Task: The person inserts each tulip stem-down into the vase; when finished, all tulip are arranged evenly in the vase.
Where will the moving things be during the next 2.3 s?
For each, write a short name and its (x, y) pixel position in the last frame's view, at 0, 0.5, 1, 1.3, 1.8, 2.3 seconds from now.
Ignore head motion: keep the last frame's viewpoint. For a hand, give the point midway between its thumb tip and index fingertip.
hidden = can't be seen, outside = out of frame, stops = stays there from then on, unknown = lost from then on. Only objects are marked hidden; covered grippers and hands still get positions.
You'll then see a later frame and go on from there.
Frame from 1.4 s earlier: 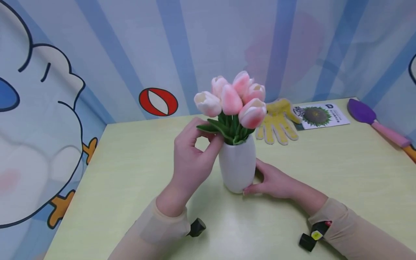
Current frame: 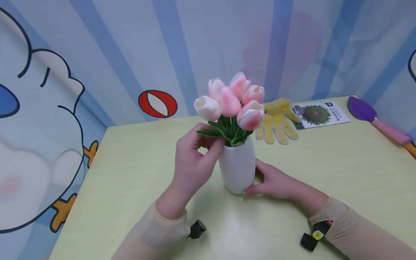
left hand: (222, 135) (200, 126) (219, 132) (233, 143) stops

